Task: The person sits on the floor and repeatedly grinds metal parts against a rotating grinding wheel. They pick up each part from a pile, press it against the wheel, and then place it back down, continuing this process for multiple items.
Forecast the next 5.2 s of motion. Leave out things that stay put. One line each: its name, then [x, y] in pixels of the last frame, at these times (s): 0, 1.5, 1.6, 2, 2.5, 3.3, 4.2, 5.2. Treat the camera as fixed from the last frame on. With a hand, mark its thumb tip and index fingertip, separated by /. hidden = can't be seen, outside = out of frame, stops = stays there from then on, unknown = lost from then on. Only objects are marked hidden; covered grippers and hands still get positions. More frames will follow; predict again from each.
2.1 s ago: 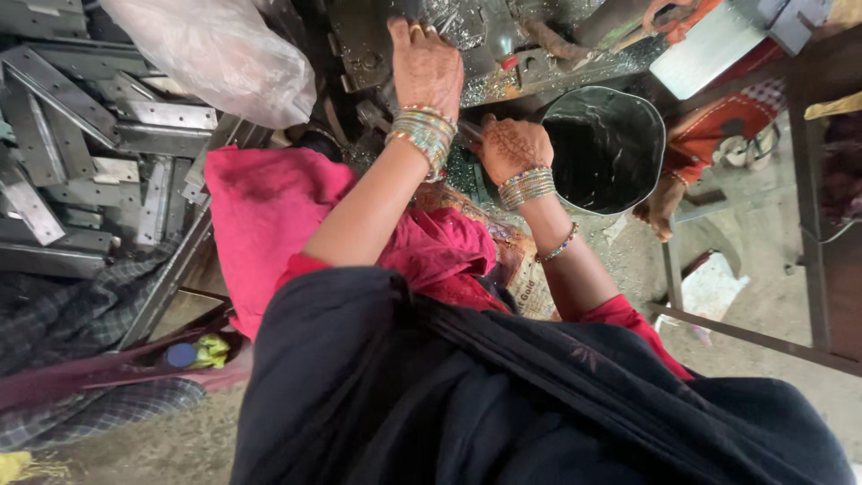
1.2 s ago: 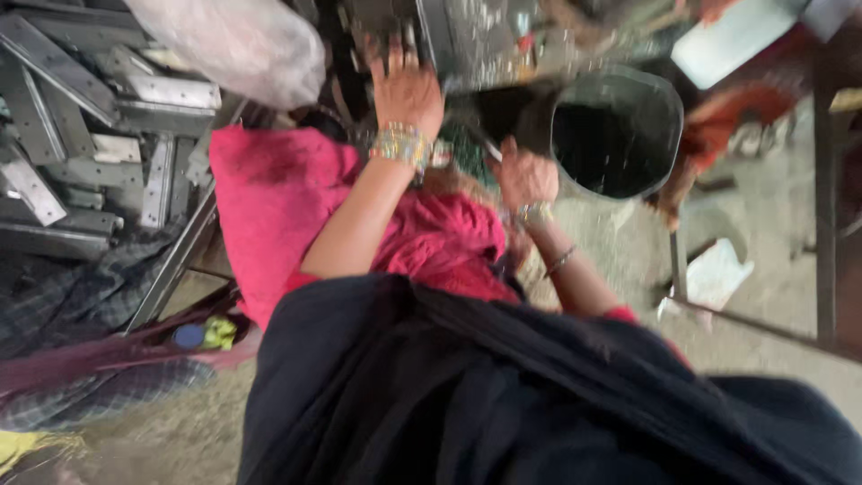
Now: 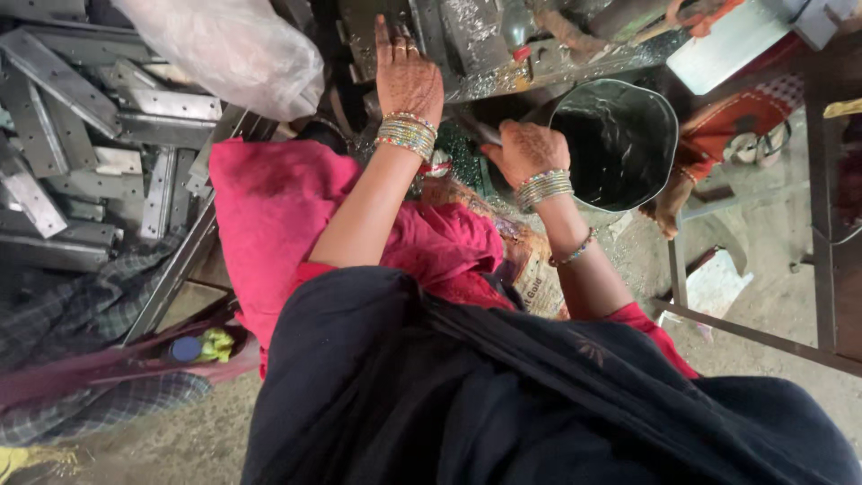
bent metal lever handle: [474, 127] [469, 138] [462, 121] [462, 146] [465, 145] [466, 136] [472, 99] [465, 107]
long steel hinge: [403, 34] [399, 42] [390, 31] [386, 26] [381, 14] [381, 12] hidden hidden
left hand: [430, 70]/[416, 69] [426, 69]/[414, 68] [419, 54]/[407, 44] [416, 60]/[405, 53] [401, 25]/[394, 21] [403, 42]/[400, 24] [177, 88]/[171, 68] [119, 165]/[99, 132]
right hand: [482, 154]/[508, 151] [476, 150]/[503, 167] [485, 128]/[503, 144] [478, 166]/[495, 183] [480, 166]/[502, 189] [484, 162]/[498, 159] [521, 81]/[530, 81] [510, 92]/[518, 97]

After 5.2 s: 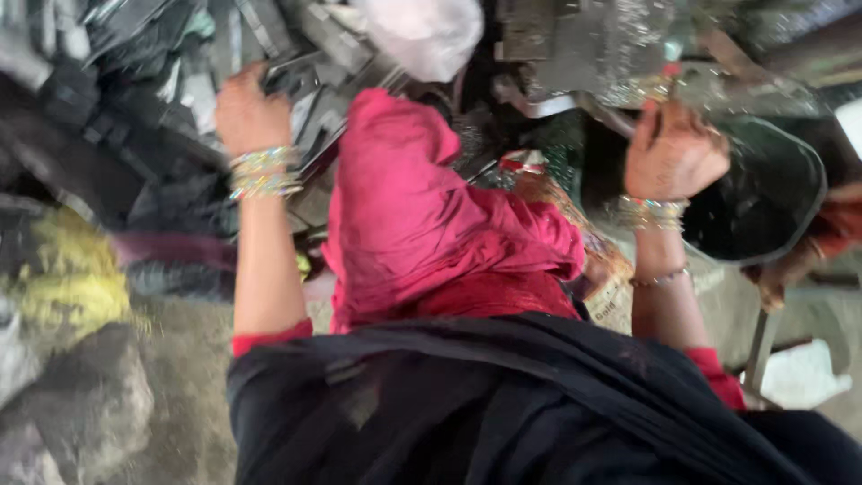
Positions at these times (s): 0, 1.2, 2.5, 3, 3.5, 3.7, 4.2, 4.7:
bent metal lever handle: [599, 112] [592, 166] [589, 144] [583, 141] [598, 127] [605, 136] [606, 122] [597, 126]
long steel hinge: [287, 74] [548, 53] [551, 19] outside [549, 16] [582, 75] [580, 36] [554, 37]
left hand: [276, 91]/[270, 58] [561, 88]/[556, 65] [569, 50]/[560, 38] [567, 10]/[554, 10] [553, 57]/[550, 36] [552, 118]/[550, 87] [577, 57]/[565, 64] [566, 87]/[556, 68]
right hand: [654, 108]/[662, 115] [585, 184]/[613, 192] [595, 173]/[617, 180] [588, 178]/[613, 186] [611, 133]/[634, 137] [622, 113]/[646, 119] [628, 110]/[648, 110] [619, 130]/[642, 133]

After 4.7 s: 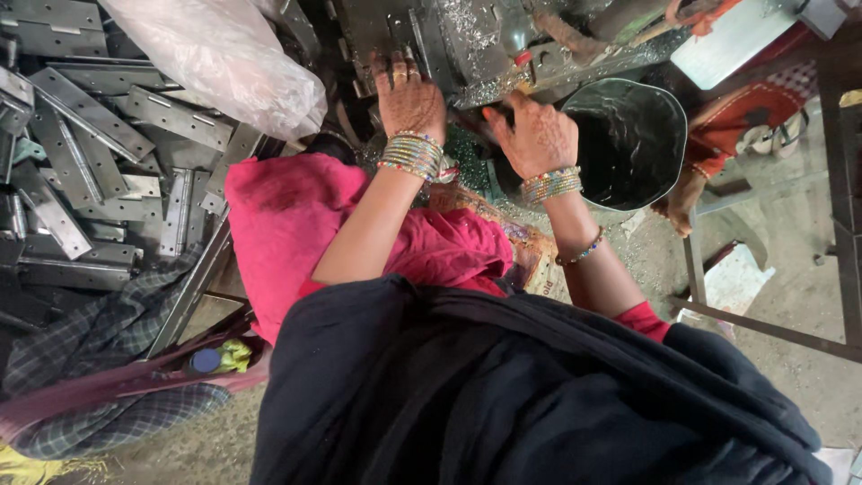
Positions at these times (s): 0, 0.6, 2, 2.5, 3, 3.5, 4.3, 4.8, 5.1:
bent metal lever handle: [474, 124] [480, 148] [475, 137] [466, 128] [470, 129] [473, 135] [475, 142] [471, 139] [474, 128]
long steel hinge: [408, 54] [404, 66] [403, 35] [388, 26] [392, 22] [393, 14] [392, 22] [392, 13] [407, 94]
left hand: [434, 96]/[421, 81] [432, 108]/[418, 90] [428, 62]/[416, 53] [412, 53]/[401, 45] [412, 42]/[397, 27] [416, 44]/[405, 32] [415, 35]/[403, 40] [415, 35]/[402, 36] [403, 105]/[399, 83]
right hand: [493, 122]/[515, 119] [502, 147]/[518, 172] [496, 148]/[514, 152] [494, 141]/[512, 153] [496, 140]/[513, 150] [493, 142]/[513, 155] [495, 162]/[510, 159] [491, 155]/[514, 173] [502, 154]/[508, 141]

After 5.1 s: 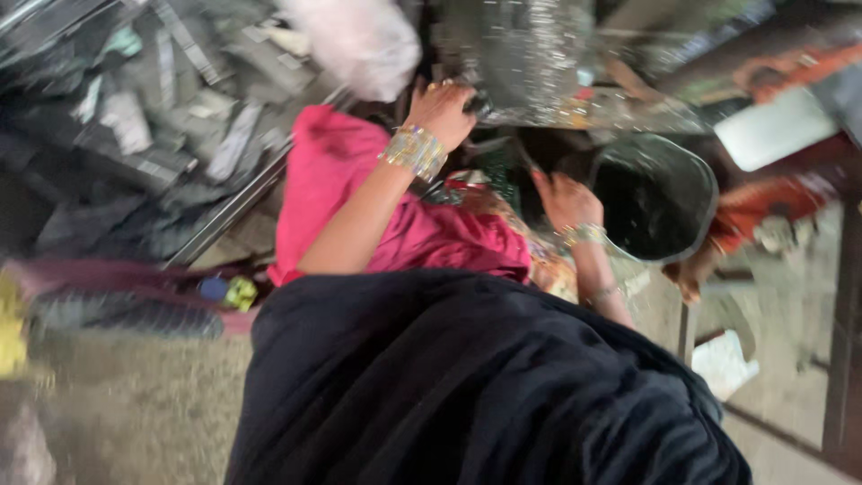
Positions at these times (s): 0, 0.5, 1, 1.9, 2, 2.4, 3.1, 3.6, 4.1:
bent metal lever handle: [521, 151] [523, 125] [525, 126] [531, 131] [533, 134] [539, 138] [520, 174] [525, 175] [536, 134]
long steel hinge: [471, 102] [232, 144] hidden hidden hidden hidden hidden hidden hidden
long steel hinge: hidden hidden hidden [260, 92] [359, 98] [512, 83] [487, 65] [488, 54] [505, 59]
left hand: [466, 110]/[467, 90] [242, 164]/[214, 140] [262, 162]/[235, 145] [248, 118]/[243, 87] [319, 111]/[326, 74] [508, 135]/[514, 102] [491, 106]/[484, 90] [494, 90]/[487, 74] [464, 313]/[476, 294]
right hand: [541, 181]/[549, 172] [575, 117]/[591, 116] [579, 117]/[594, 118] [559, 118]/[580, 126] [558, 122]/[579, 133] [548, 136]/[569, 138] [521, 203]/[542, 209] [524, 198]/[544, 206] [559, 304]/[589, 279]

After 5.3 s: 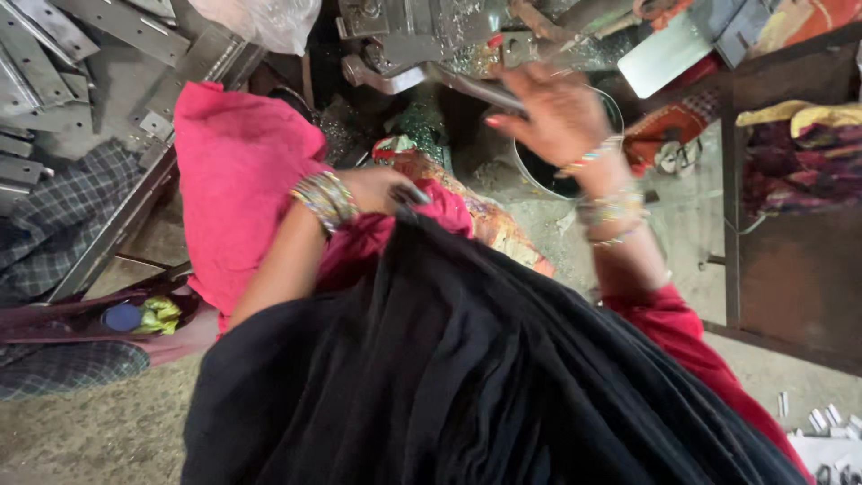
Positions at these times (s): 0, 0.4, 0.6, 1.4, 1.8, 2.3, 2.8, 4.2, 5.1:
bent metal lever handle: [458, 82] [445, 85] [440, 85] [447, 121] [449, 129] [447, 124] [447, 132] [466, 88] [451, 116]
long steel hinge: [412, 16] [412, 16] [412, 16] outside outside outside hidden outside [392, 6]
left hand: [414, 207]/[427, 196] [369, 84]/[386, 66] [380, 74]/[385, 49] [405, 12]/[393, 11] [406, 20]/[395, 14] [406, 1]/[396, 2] unknown
right hand: [492, 120]/[500, 63] [462, 106]/[480, 91] [459, 107]/[478, 90] [462, 146]/[477, 143] [452, 151]/[470, 149] [452, 140]/[471, 145] [446, 147]/[466, 148] [498, 47]/[507, 57] [465, 118]/[481, 124]

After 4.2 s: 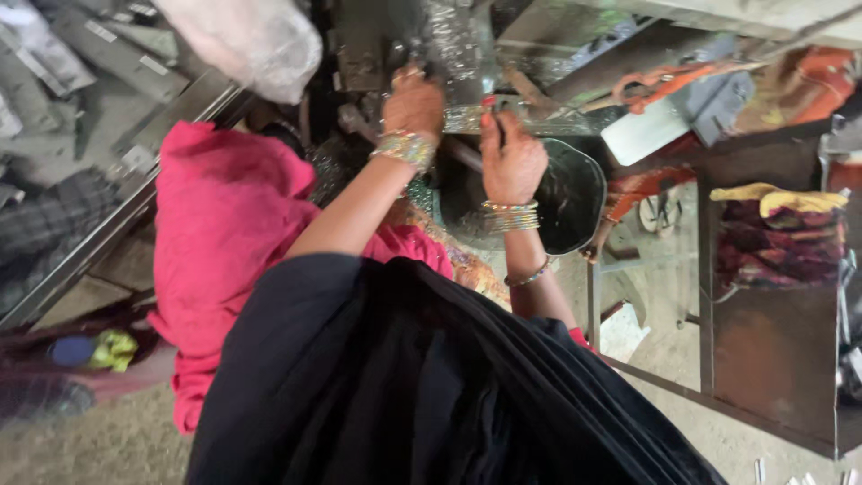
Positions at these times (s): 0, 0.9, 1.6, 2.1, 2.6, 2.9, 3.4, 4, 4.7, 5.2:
bent metal lever handle: [455, 148] [441, 168] [447, 158] [446, 161] [445, 159] [433, 180] [435, 175] [431, 175] [443, 130] [442, 130]
long steel hinge: [408, 58] [389, 67] [398, 51] [411, 53] [401, 38] [394, 35] [396, 28] [384, 17] hidden hidden
left hand: [429, 101]/[425, 89] [413, 107]/[404, 106] [415, 94]/[401, 91] [415, 110]/[403, 112] [417, 81]/[403, 79] [408, 76]/[398, 73] [411, 51]/[396, 37] [404, 34]/[395, 24] [25, 141]/outside unknown
right hand: [487, 115]/[496, 123] [454, 172]/[470, 178] [468, 167]/[479, 164] [466, 171]/[475, 168] [461, 168]/[469, 168] [440, 185]/[449, 187] [445, 190]/[462, 196] [440, 189]/[451, 205] [488, 118]/[496, 122] [490, 117]/[497, 125]

